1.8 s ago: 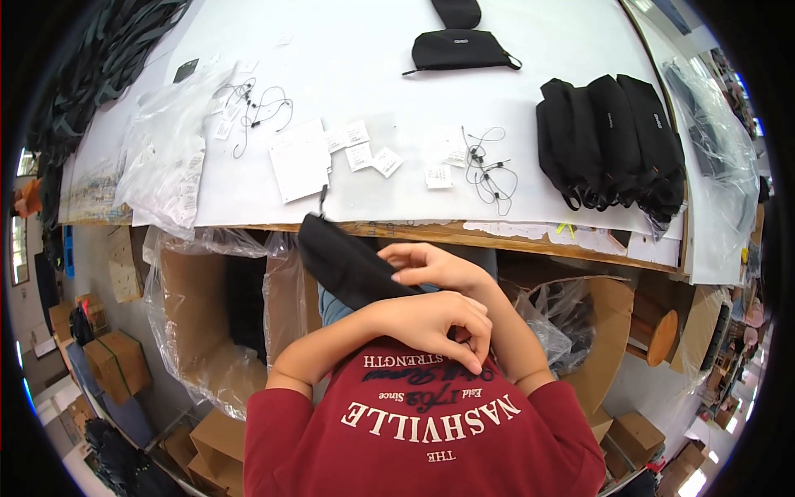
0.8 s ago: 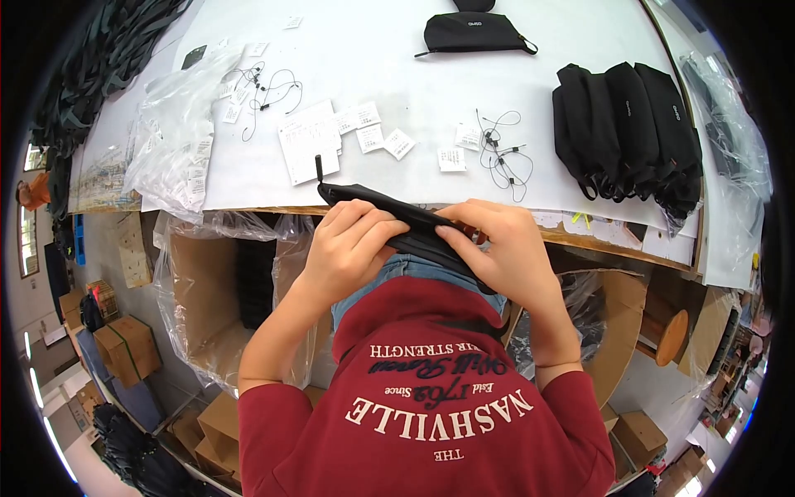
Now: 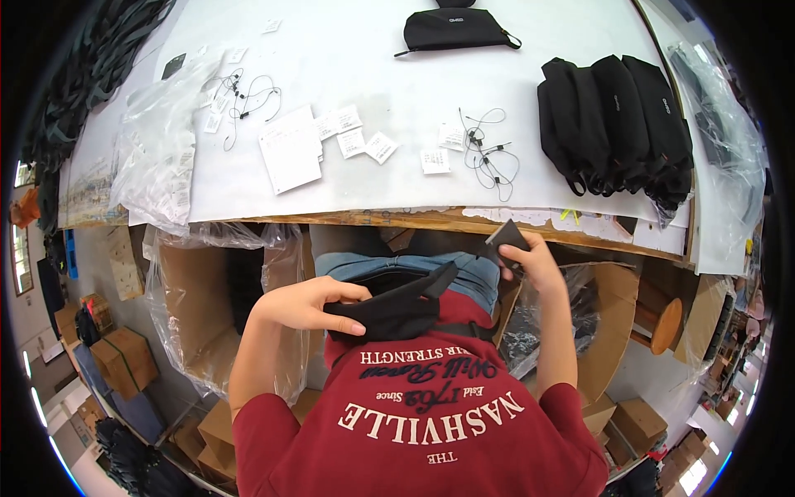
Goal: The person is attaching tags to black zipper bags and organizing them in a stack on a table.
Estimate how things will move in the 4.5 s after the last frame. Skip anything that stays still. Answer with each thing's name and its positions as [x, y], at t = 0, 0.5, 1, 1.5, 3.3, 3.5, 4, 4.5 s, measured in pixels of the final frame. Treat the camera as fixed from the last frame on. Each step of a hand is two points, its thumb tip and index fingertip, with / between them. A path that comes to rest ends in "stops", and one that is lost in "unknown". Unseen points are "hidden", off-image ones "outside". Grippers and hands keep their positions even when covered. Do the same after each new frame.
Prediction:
black zipper bag: [391, 304] [418, 261] [417, 268] [424, 236] [412, 219] [425, 233] [419, 214] [373, 183]
black and white folded tag: [506, 242] [523, 173] [520, 184] [427, 217] hidden hidden hidden hidden
left hand: [364, 334]/[363, 319] [399, 280]/[385, 265] [404, 284]/[391, 267] [413, 262]/[411, 247] [413, 221]/[415, 193] [429, 235]/[432, 209] [423, 205]/[427, 191] [370, 169]/[378, 154]
right hand: [498, 263]/[495, 257] [530, 162]/[514, 164] [521, 168]/[507, 172] [425, 229]/[443, 233] [463, 187]/[442, 172] [464, 163]/[461, 144] [463, 188]/[469, 190] [427, 261]/[431, 247]

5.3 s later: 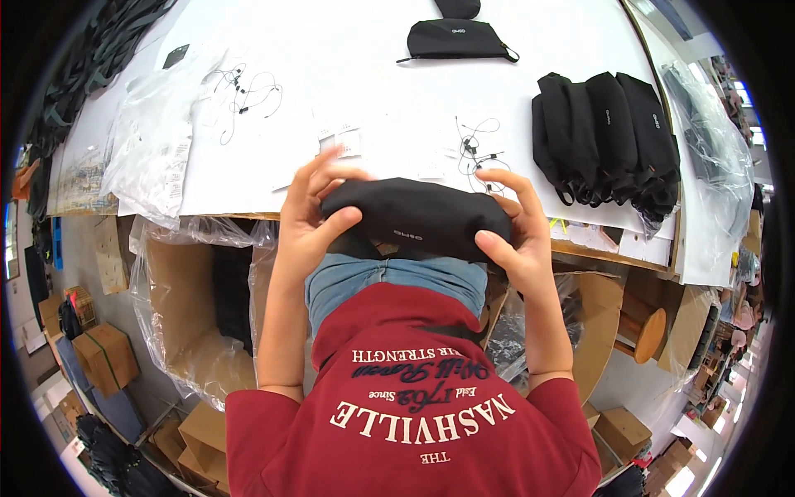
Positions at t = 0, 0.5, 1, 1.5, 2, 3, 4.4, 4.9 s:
black zipper bag: [416, 220] [486, 178] [606, 116] [607, 124] stops
black zipper bag: [455, 40] [455, 40] [455, 40] [455, 40] [455, 40] [455, 40] [455, 40] [415, 165]
black and white folded tag: [288, 154] [288, 154] [282, 149] [273, 151] [347, 186] [380, 210] [529, 236] [478, 224]
black tag string: hidden hidden hidden [489, 158] [500, 131] [417, 185] [533, 208] [475, 201]
left hand: [361, 209]/[343, 150] [335, 172]/[341, 159] [281, 154]/[245, 140] [261, 154]/[249, 159] [329, 202]/[326, 173] [393, 205]/[390, 189] [416, 49]/[428, 41] [365, 154]/[404, 140]
right hand: [473, 240]/[481, 186] [542, 183]/[546, 164] [594, 147]/[609, 127] [501, 153]/[507, 152] [535, 115]/[541, 114] [418, 196]/[431, 165] [529, 223]/[523, 223] [478, 215]/[471, 216]

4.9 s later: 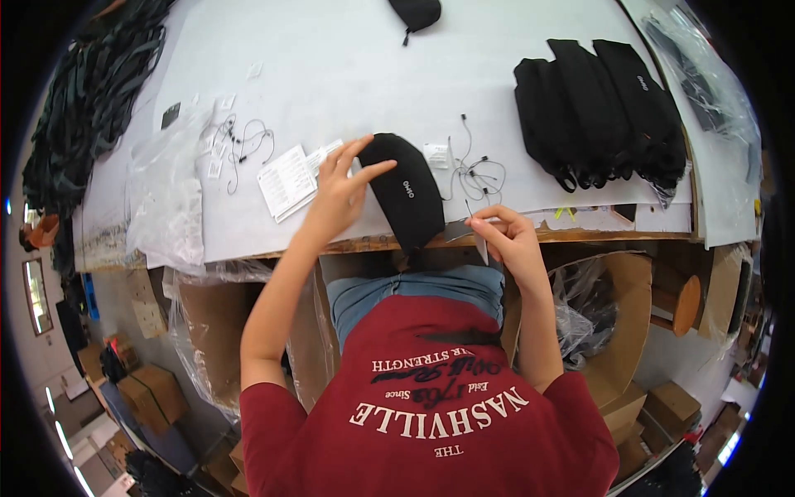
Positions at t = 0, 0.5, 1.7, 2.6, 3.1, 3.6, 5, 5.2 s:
black zipper bag: [404, 189] [407, 194] [402, 195] [402, 195] [410, 186] [402, 228] [376, 239] [388, 244]
black and white folded tag: [470, 236] [454, 252] [438, 253] [448, 244] [457, 300] [443, 280] [514, 173] [481, 178]
black tag string: [470, 211] [435, 253] [441, 265] [427, 280] hidden hidden hidden hidden
left hand: [359, 184]/[391, 164] [410, 265]/[403, 260] [421, 273]/[422, 280] [428, 284]/[418, 275] [443, 304]/[435, 298] [401, 248]/[410, 232] [362, 253]/[356, 244] [374, 260]/[369, 250]
right hand: [475, 225]/[469, 226] [452, 261]/[458, 258] [450, 264]/[446, 255] [435, 284]/[436, 270] [406, 224]/[407, 194] [444, 234]/[444, 228] [514, 174]/[497, 174] [489, 166]/[465, 173]

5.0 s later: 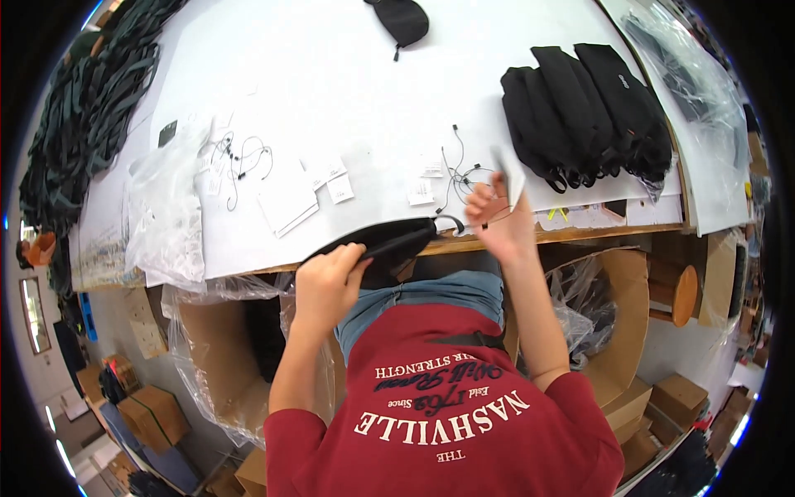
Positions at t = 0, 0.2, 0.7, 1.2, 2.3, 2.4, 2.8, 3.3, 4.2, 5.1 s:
black zipper bag: [379, 245] [392, 249] [399, 254] [402, 256] [402, 258] [398, 244] [354, 219] [416, 268] [412, 270] [360, 246]
black and white folded tag: [509, 176] [478, 183] [444, 189] [408, 235] hidden hidden hidden hidden hidden hidden
small white sachet: [339, 189] [339, 189] [339, 189] [339, 189] [400, 246] hidden hidden hidden hidden hidden
left hand: [365, 260]/[359, 251] [377, 266]/[372, 256] [380, 269]/[376, 260] [387, 287]/[386, 273] [392, 235]/[390, 222] [373, 225]/[353, 194] [362, 226]/[358, 204] [419, 265]/[420, 242] [418, 261]/[420, 243] [360, 221]/[365, 205]
right hand: [509, 177]/[493, 178] [485, 171]/[462, 178] [458, 175]/[440, 194] [425, 234]/[441, 246] [437, 275]/[447, 266] [437, 265]/[448, 257] [423, 246]/[418, 244] [459, 215]/[449, 190] [462, 213]/[464, 204] [413, 288]/[416, 283]

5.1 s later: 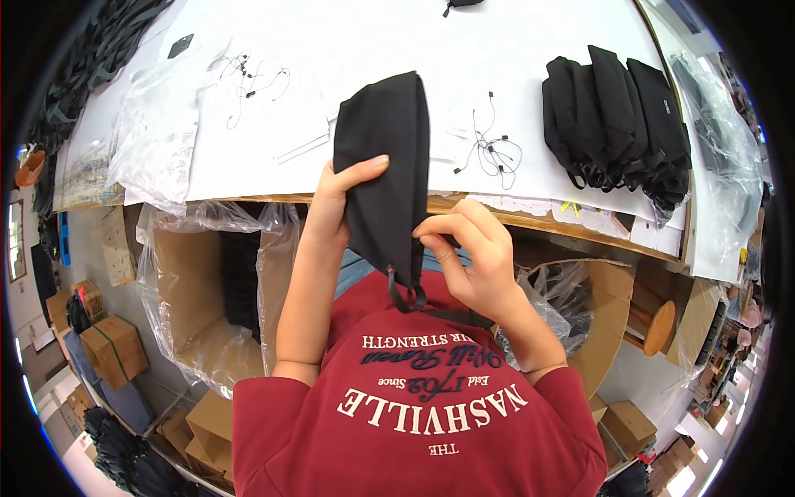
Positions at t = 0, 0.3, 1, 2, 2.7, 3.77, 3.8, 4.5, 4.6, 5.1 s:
black zipper bag: [385, 174] [373, 166] [413, 201] [660, 110] stops
black and white folded tag: [298, 130] [298, 130] [298, 130] [298, 130] [281, 126] [360, 159] [360, 159] [356, 154] [356, 150] [402, 178]
black tag string: hidden hidden hidden hidden [499, 164] [485, 138] [484, 139] [468, 162] [468, 162] [453, 170]
left hand: [376, 157]/[383, 143] [365, 155]/[376, 144] [364, 218]/[323, 143] [284, 136]/[257, 125] [272, 141]/[250, 138] [378, 185]/[369, 148] [375, 186]/[376, 154] [330, 161]/[358, 149] [329, 159]/[362, 145] [409, 195]/[386, 175]
right hand: [423, 241]/[428, 235] [416, 257]/[420, 252] [461, 240]/[477, 200] [681, 127]/[687, 140] [512, 157]/[517, 154] [477, 148]/[478, 130] [474, 150]/[474, 132] [467, 162]/[464, 147] [469, 162]/[465, 148] [457, 173]/[461, 151]

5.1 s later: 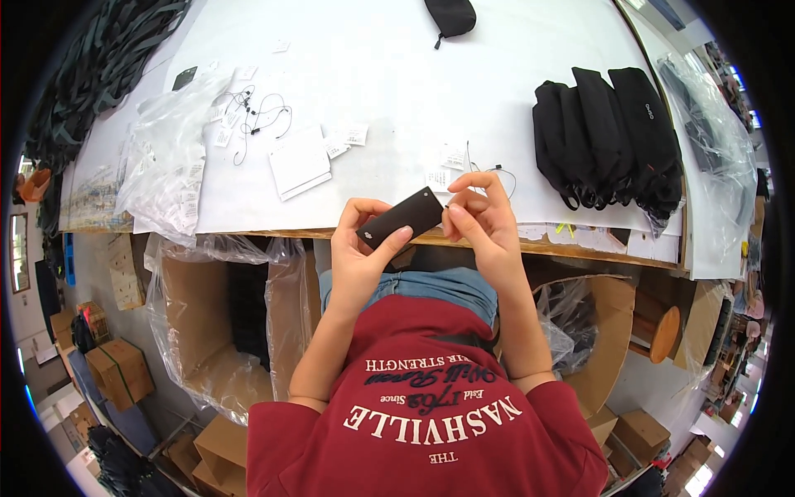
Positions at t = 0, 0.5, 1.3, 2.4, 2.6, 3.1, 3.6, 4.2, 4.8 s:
black zipper bag: [451, 16] [451, 16] [451, 16] [473, 52] [436, 127] [379, 147] [393, 163] stops
black and white folded tag: [400, 219] [409, 237] [403, 279] [454, 274] [439, 268] [404, 254] [402, 256] [426, 240] [425, 251]
black tag string: [447, 206] [443, 207] [422, 239] [461, 223] [437, 253] [421, 250] [407, 230] [427, 221] [427, 233]
left hand: [408, 231]/[386, 213] [413, 239]/[419, 217] [414, 239]/[415, 232] [436, 19]/[444, 40] [377, 31]/[402, 48] [351, 205]/[344, 202] [395, 229]/[396, 221] [401, 226]/[403, 223] [418, 245]/[417, 242]
right hand: [451, 209]/[454, 188] [441, 214]/[447, 198] [425, 242]/[429, 239] [461, 238]/[458, 245] [442, 256]/[441, 262] [424, 260]/[427, 260] [409, 235]/[409, 227] [449, 228]/[450, 220] [435, 231]/[437, 234]

